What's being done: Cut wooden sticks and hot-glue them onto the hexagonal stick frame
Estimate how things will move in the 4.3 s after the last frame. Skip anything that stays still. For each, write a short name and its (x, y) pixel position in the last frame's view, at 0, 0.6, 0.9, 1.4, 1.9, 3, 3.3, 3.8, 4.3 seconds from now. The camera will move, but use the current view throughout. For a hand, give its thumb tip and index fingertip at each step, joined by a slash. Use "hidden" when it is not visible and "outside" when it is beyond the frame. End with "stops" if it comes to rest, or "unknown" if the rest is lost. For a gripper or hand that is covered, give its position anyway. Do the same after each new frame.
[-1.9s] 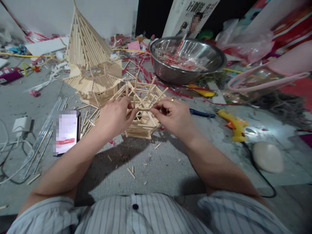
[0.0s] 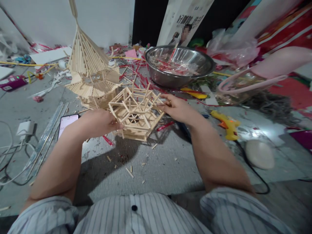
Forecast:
hexagonal wooden stick frame: (137, 116) (138, 125) (141, 130) (136, 126) (135, 123) stops
left hand: (122, 126)/(109, 131) (114, 122)/(106, 130) (115, 119)/(110, 125) (117, 106)/(116, 109) (117, 104)/(117, 99) (113, 104)/(118, 102) (111, 96)/(111, 100) (107, 123)/(105, 122) (106, 130)/(106, 126)
right hand: (154, 106)/(155, 97) (159, 117)/(155, 115) (163, 122)/(173, 126) (164, 133)/(170, 139) (162, 137)/(167, 141) (158, 113)/(153, 112) (166, 109)/(163, 107) (167, 115)/(163, 113) (161, 118)/(156, 116)

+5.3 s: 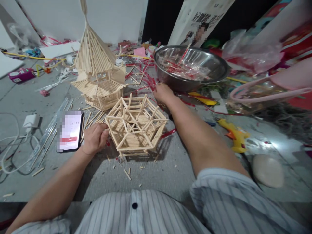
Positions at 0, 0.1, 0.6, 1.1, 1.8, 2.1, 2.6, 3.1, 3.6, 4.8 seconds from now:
hexagonal wooden stick frame: (136, 125) (136, 125) (136, 125) (136, 125) (136, 125) (136, 125) (136, 125) (136, 125) (136, 125) (143, 116)
left hand: (107, 131)/(108, 130) (106, 131)/(108, 130) (100, 124)/(98, 125) (98, 122)/(98, 121) (94, 117)/(94, 117) (102, 126)/(104, 123) (106, 131)/(104, 132) (105, 132)/(103, 134) (96, 129)/(96, 127) (152, 134)/(150, 134)
right hand: (152, 92)/(151, 91) (158, 91)/(158, 89) (164, 97)/(165, 94) (174, 106)/(172, 100) (181, 109)/(178, 101) (179, 112)/(176, 104) (178, 114)/(172, 108) (160, 139)/(155, 133) (162, 139)/(158, 131) (173, 119)/(162, 116)

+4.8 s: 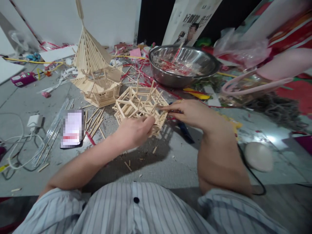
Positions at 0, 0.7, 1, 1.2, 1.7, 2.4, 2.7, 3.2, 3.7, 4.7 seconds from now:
short wooden stick: hidden (150, 117) (148, 115) (146, 113) (146, 111) (148, 112) (147, 112) (146, 111) stops
left hand: (149, 126)/(147, 126) (141, 120)/(139, 123) (139, 115)/(140, 112) (136, 113)/(134, 113) (135, 115)/(135, 113) (141, 116)/(143, 113) (143, 119)/(142, 114) (142, 119)/(142, 113) stops
right hand: (169, 112)/(159, 110) (155, 121)/(152, 120) (157, 118)/(157, 120) (156, 114)/(155, 117) (154, 113)/(153, 116) (152, 114)/(152, 114) (150, 113)/(153, 111) (149, 112)/(151, 113) (147, 111)/(149, 113) (145, 111)/(149, 112)

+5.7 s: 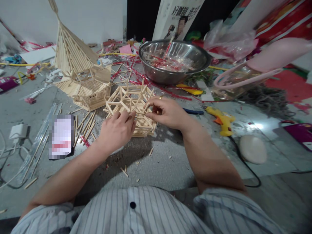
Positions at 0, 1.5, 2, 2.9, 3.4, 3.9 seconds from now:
yellow hot glue gun: (222, 120) hidden (221, 119) (202, 115) (170, 121) (164, 120)
short wooden stick: (139, 114) (130, 112) (118, 100) (119, 105) (122, 103) (122, 103)
left hand: (133, 122)/(133, 114) (127, 114)/(124, 113) (114, 102)/(113, 107) (116, 103)/(117, 110) (118, 103)/(118, 112) (118, 104)/(119, 112)

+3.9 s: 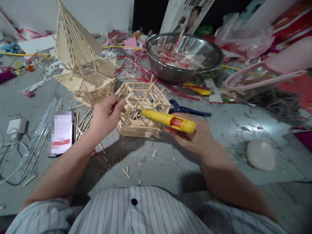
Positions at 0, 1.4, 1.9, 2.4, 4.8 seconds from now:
yellow hot glue gun: (171, 121) (179, 120) (201, 121) (193, 121) (228, 116)
short wooden stick: (128, 101) (128, 102) (128, 102) (129, 102) (143, 116)
left hand: (124, 102)/(123, 111) (124, 102)/(124, 110) (124, 102)/(124, 110) (124, 102)/(123, 110) (136, 116)/(134, 116)
right hand: (166, 130)/(164, 120) (167, 129)/(166, 121) (190, 131)/(189, 123) (186, 132)/(185, 120) (170, 117)/(166, 115)

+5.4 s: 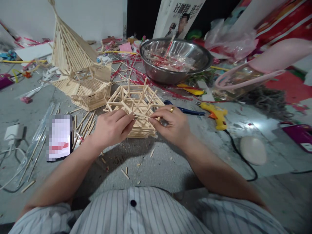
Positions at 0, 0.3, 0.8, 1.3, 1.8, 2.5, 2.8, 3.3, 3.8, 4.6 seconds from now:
left hand: (134, 120)/(132, 119) (136, 126)/(135, 124) (137, 126)/(139, 117) (138, 126)/(138, 114) (138, 125)/(138, 113) (139, 125)/(138, 112) stops

